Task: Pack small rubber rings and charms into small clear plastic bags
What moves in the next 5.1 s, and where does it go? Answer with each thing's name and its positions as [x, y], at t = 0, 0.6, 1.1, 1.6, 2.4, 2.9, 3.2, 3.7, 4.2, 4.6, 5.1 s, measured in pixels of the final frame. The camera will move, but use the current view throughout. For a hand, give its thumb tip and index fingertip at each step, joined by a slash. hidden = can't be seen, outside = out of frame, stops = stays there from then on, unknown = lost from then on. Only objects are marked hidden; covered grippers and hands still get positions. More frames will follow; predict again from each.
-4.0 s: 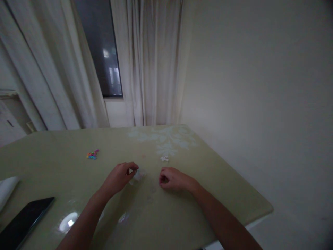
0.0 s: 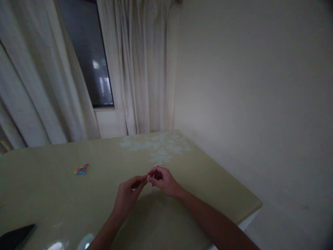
small orange-pink rubber ring: [147, 178] [129, 171] [130, 176] hidden hidden hidden hidden hidden hidden hidden hidden
small purple rubber ring: [150, 197] [150, 197] [150, 197] [150, 197] hidden hidden hidden [153, 189] [150, 182] [151, 182] hidden
left hand: [146, 181]/[148, 178] [128, 172]/[127, 172] [129, 178]/[131, 179] [133, 182]/[135, 183] [145, 201]/[147, 204] [140, 211]/[146, 212] [139, 209]/[144, 209] [148, 194]/[149, 197] [148, 184]/[151, 185] [148, 185]/[152, 182] [135, 181]/[138, 182]
right hand: [147, 179]/[149, 176] [150, 183]/[149, 181] [151, 186]/[149, 185] [152, 185]/[150, 185] [156, 195]/[155, 192] [154, 201]/[152, 199] [155, 204]/[155, 200] [153, 191]/[154, 190] [151, 183]/[154, 184] [150, 184]/[152, 186] [149, 177]/[152, 179]

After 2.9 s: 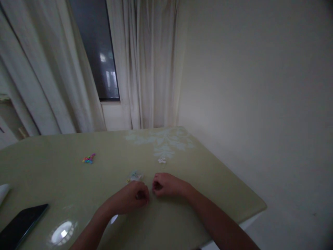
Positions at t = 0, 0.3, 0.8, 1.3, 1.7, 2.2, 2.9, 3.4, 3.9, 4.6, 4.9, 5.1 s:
small clear plastic container of rubber rings: [136, 178] [136, 178] [136, 178] [136, 178] [136, 178] [136, 178] [136, 178] [133, 180] [146, 182] [150, 182] stops
clear plastic lid with white label: [162, 160] [162, 160] [162, 160] [162, 160] [162, 160] [162, 160] [162, 160] [162, 161] [153, 176] stops
left hand: [143, 201]/[148, 203] [142, 199]/[147, 200] [151, 186]/[152, 189] [151, 177]/[154, 178] [151, 178]/[155, 176] [139, 173]/[141, 175] [131, 180]/[134, 186] [130, 185]/[133, 167] [147, 189]/[149, 168] [149, 187]/[153, 174] stops
right hand: [156, 194]/[154, 191] [157, 196]/[157, 192] [155, 184]/[157, 184] [154, 177]/[157, 178] [153, 177]/[154, 179] [152, 170]/[155, 172] [164, 164]/[165, 159] [159, 168]/[161, 157] [153, 187]/[150, 175] [154, 184]/[150, 176] [153, 186]/[150, 176] [155, 187]/[151, 175]

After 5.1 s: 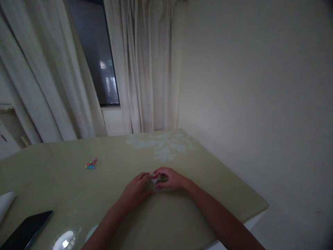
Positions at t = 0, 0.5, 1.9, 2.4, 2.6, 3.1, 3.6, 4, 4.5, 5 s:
small clear plastic container of rubber rings: [152, 184] [155, 184] [184, 155] [184, 155] [184, 155] [184, 155] [168, 163] [151, 171] [135, 179] [148, 187]
clear plastic lid with white label: [155, 179] [156, 180] [184, 152] [184, 152] [184, 152] [184, 152] [184, 154] [152, 166] [136, 175] [148, 182]
left hand: [151, 189]/[154, 176] [150, 190]/[152, 176] [151, 189]/[159, 184] [151, 189]/[159, 184] [152, 189]/[160, 185] [152, 189]/[159, 182] [152, 188]/[158, 182] [147, 185]/[147, 169] [137, 184]/[135, 171] [148, 197]/[146, 179]
right hand: [156, 190]/[153, 178] [158, 193]/[152, 177] [145, 189]/[139, 181] [146, 188]/[141, 180] [147, 188]/[141, 180] [155, 174]/[155, 160] [171, 162]/[173, 154] [151, 183]/[148, 167] [152, 185]/[148, 169] [152, 201]/[146, 175]

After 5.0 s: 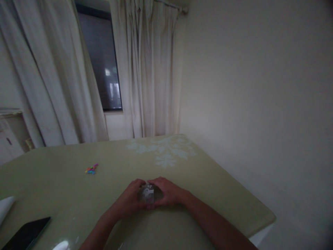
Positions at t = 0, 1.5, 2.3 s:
clear plastic lid with white label: [149, 190] [150, 187] [155, 178]
left hand: [148, 206]/[147, 187] [151, 201]/[147, 182] [148, 203]/[146, 176]
right hand: [152, 211]/[147, 182] [153, 207]/[147, 179] [156, 194]/[154, 170]

